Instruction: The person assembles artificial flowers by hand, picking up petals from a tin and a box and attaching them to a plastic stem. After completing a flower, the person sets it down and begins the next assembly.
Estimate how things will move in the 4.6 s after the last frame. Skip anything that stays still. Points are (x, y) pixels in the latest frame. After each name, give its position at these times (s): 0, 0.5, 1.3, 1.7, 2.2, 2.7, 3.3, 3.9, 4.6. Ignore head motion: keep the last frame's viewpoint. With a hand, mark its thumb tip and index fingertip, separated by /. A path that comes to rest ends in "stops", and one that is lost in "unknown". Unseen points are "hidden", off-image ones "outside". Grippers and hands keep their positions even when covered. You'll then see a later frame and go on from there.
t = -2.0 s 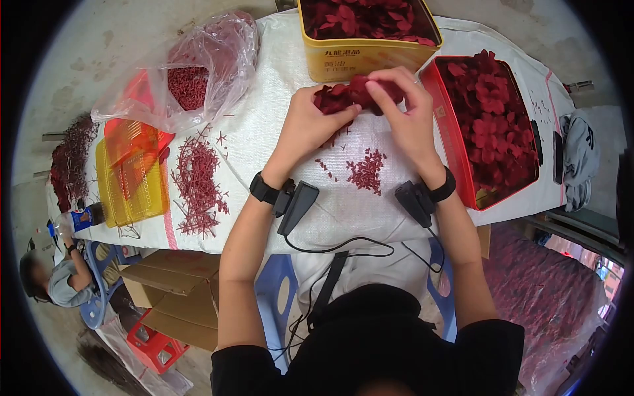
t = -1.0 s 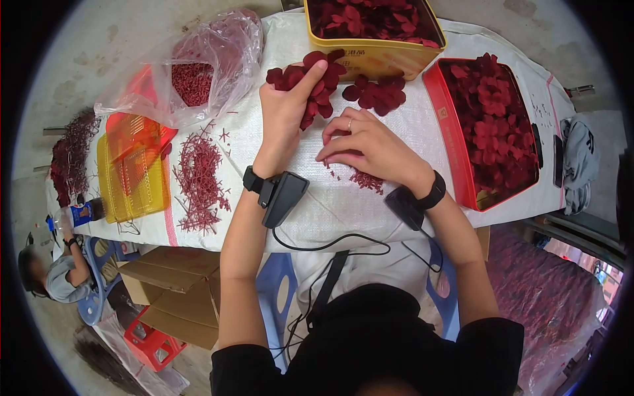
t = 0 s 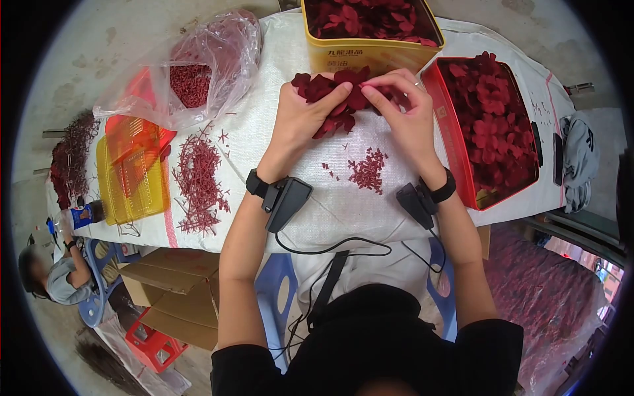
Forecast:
bunch of dark red fabric petals: (323, 99) (327, 100) (332, 103) (335, 105) (329, 101) (318, 98) (318, 96) (304, 91) (316, 97)
dark red fabric flower: (353, 86) (356, 93) (365, 94) (368, 94) (377, 82) hidden hidden hidden hidden
dark red fabric flower: hidden hidden hidden hidden hidden (346, 98) (357, 89) (333, 69) (354, 88)
left hand: (351, 85)/(348, 85) (353, 90)/(352, 91) (358, 92)/(356, 95) (361, 94)/(360, 95) (347, 80)/(350, 80) (325, 65)/(333, 69) (357, 95)/(350, 94) (330, 70)/(328, 77) (349, 85)/(346, 85)
right hand: (365, 92)/(368, 85) (364, 94)/(365, 86) (372, 95)/(403, 101) (371, 97)/(397, 98) (382, 81)/(398, 74) (363, 95)/(366, 79) (373, 86)/(373, 82) (335, 170)/(334, 160) (366, 94)/(369, 86)

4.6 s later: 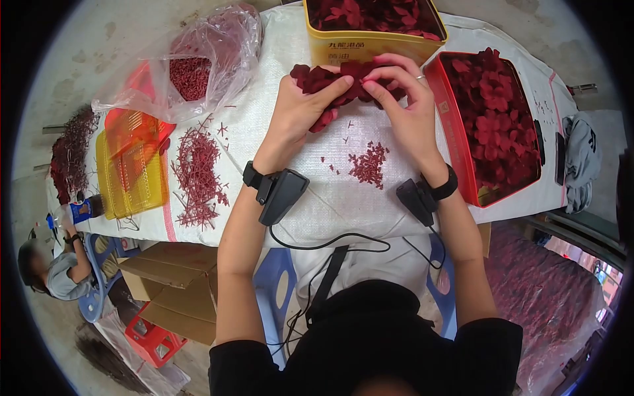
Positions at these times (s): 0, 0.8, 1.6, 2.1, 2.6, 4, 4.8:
bunch of dark red fabric petals: (317, 89) (320, 90) (320, 90) (335, 98) (327, 94) (317, 89) (327, 92)
dark red fabric flower: (356, 80) (363, 81) (377, 77) hidden hidden hidden hidden
dark red fabric flower: hidden hidden hidden (350, 96) (379, 80) (359, 76) (366, 83)
left hand: (350, 78)/(347, 78) (352, 84)/(350, 85) (353, 76)/(349, 72) (362, 108)/(361, 96) (362, 94)/(360, 83) (346, 72)/(345, 66) (360, 84)/(356, 79)
right hand: (368, 87)/(371, 78) (369, 88)/(379, 75) (384, 72)/(393, 68) (351, 108)/(351, 91) (394, 68)/(389, 62) (378, 80)/(378, 73) (371, 85)/(374, 75)

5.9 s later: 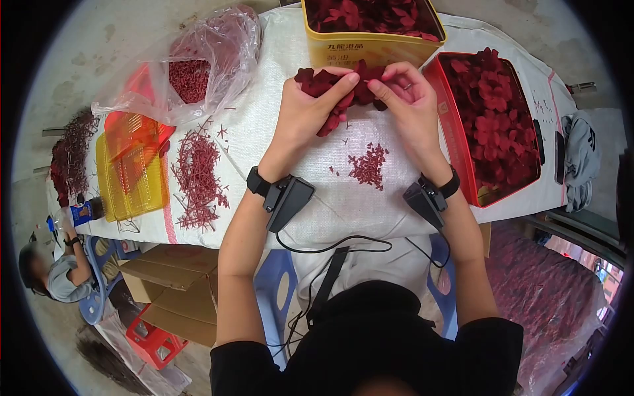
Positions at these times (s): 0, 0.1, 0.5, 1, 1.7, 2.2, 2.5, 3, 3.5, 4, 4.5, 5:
bunch of dark red fabric petals: (323, 93) (323, 93) (323, 93) (323, 93) (328, 95) (330, 97) (327, 96) (336, 98) (314, 98) (301, 87) (309, 89) (320, 92)
dark red fabric flower: hidden hidden hidden hidden hidden hidden hidden hidden (351, 81) (329, 62) (343, 69) (360, 81)
left hand: (355, 77)/(354, 78) (355, 79)/(353, 78) (359, 83)/(354, 79) (355, 78)/(353, 77) (361, 83)/(359, 83) (363, 84)/(361, 86) (356, 88)/(355, 87) (358, 107)/(355, 96) (327, 57)/(340, 72) (326, 63)/(325, 65) (338, 67)/(339, 69) (354, 77)/(351, 74)
right hand: (371, 86)/(382, 76) (371, 85)/(382, 76) (367, 89)/(370, 77) (369, 89)/(370, 79) (370, 89)/(379, 76) (373, 85)/(396, 73) (379, 80)/(392, 67) (361, 96)/(364, 89) (370, 90)/(372, 83) (339, 161)/(334, 150) (343, 133)/(341, 127) (372, 87)/(372, 79)

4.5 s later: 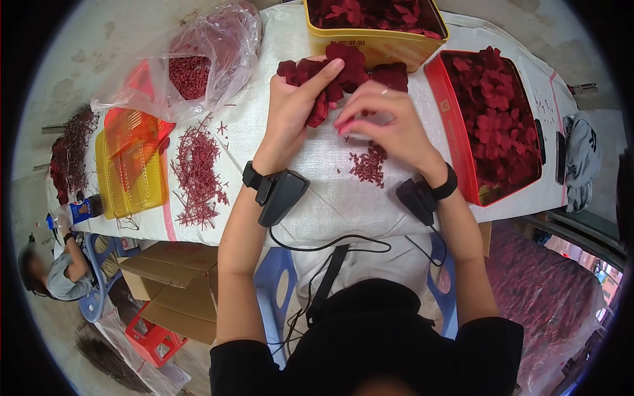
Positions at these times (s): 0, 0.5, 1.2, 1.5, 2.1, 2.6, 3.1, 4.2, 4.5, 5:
bunch of dark red fabric petals: (310, 85) (321, 89) (329, 92) (331, 93) (332, 93) (331, 92) (332, 94) (326, 91) (326, 90) (336, 96)
dark red fabric flower: (345, 65) (362, 77) (367, 80) (368, 82) (367, 84) (367, 82) (369, 83) (368, 80) (376, 79) hidden
left hand: (340, 64)/(341, 65) (355, 74)/(353, 71) (363, 80)/(361, 79) (364, 80)/(363, 81) (361, 81)/(361, 81) (361, 77)/(361, 78) (363, 81)/(362, 83) (360, 82)/(356, 79) (357, 82)/(353, 79) (362, 104)/(359, 93)
right hand: (344, 130)/(342, 123) (374, 83)/(374, 76) (367, 86)/(369, 67) (372, 85)/(377, 74) (373, 86)/(374, 78) (368, 86)/(375, 75) (378, 86)/(378, 77) (378, 77)/(384, 57) (381, 76)/(391, 60) (359, 95)/(358, 81)

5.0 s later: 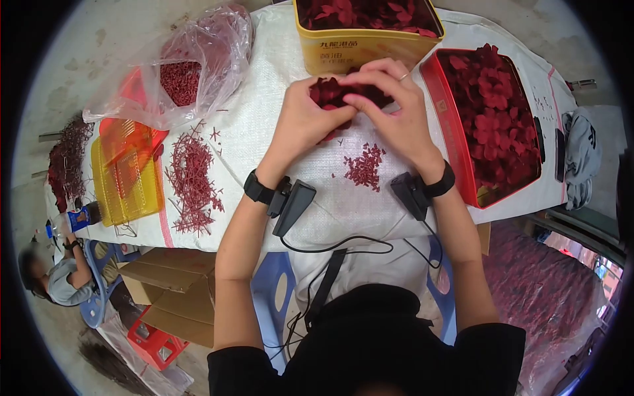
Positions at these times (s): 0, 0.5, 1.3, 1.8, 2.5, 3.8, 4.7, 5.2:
bunch of dark red fabric petals: (328, 99) (324, 98) (301, 93) (293, 88) (306, 87) (316, 93) (324, 105) (326, 111)
dark red fabric flower: hidden (358, 76) (348, 91) (338, 73) (352, 80) (359, 86) (376, 89) (377, 93)
left hand: (356, 107)/(352, 95) (351, 104)/(346, 95) (336, 88)/(335, 83) (326, 72)/(317, 77) (344, 79)/(335, 71) (356, 88)/(348, 80) (354, 108)/(357, 96) (357, 114)/(364, 97)
right hand: (352, 98)/(350, 84) (380, 72)/(380, 64) (367, 86)/(362, 80) (338, 177)/(340, 167) (365, 85)/(364, 78) (363, 86)/(387, 89) (389, 92)/(418, 114) (397, 99)/(410, 114)

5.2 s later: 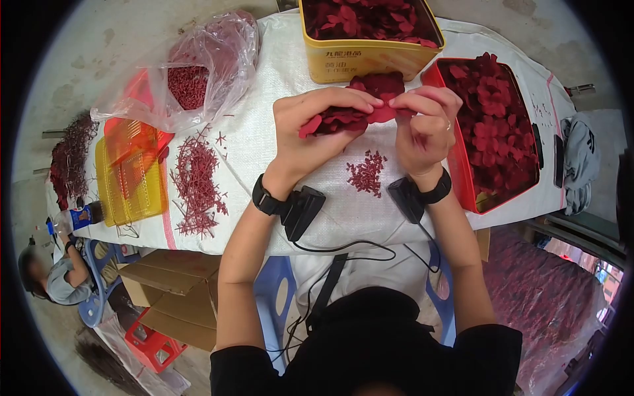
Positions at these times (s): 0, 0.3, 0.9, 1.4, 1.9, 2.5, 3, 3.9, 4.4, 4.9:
bunch of dark red fabric petals: (332, 119) (328, 103) (319, 99) (336, 110) (324, 108) (306, 100) (302, 99) (297, 97) (301, 96) (303, 97)
pile of small red plastic flower centers: (367, 173) (367, 173) (367, 173) (367, 173) (367, 173) (367, 173) (360, 174) (340, 143) stops
dark red fabric flower: (380, 102) (372, 93) (368, 93) hidden hidden hidden hidden hidden hidden hidden
dark red fabric flower: hidden hidden hidden hidden (364, 91) (339, 86) (336, 84) (332, 80) (333, 82) (337, 84)
left hand: (361, 121)/(368, 106) (364, 108)/(355, 89) (349, 97)/(340, 88) (363, 116)/(358, 104) (345, 83)/(349, 99) (335, 83)/(328, 94) (330, 81)/(324, 90) (325, 78)/(321, 87) (329, 80)/(325, 89) (334, 84)/(327, 91)
right hand: (399, 107)/(411, 122) (378, 97)/(398, 103) (376, 89)/(389, 82) (357, 106)/(364, 94) (383, 82)/(380, 77) (363, 117)/(366, 101) (350, 197)/(341, 154) (369, 135)/(365, 126) (357, 162)/(363, 153) (356, 157)/(359, 150)

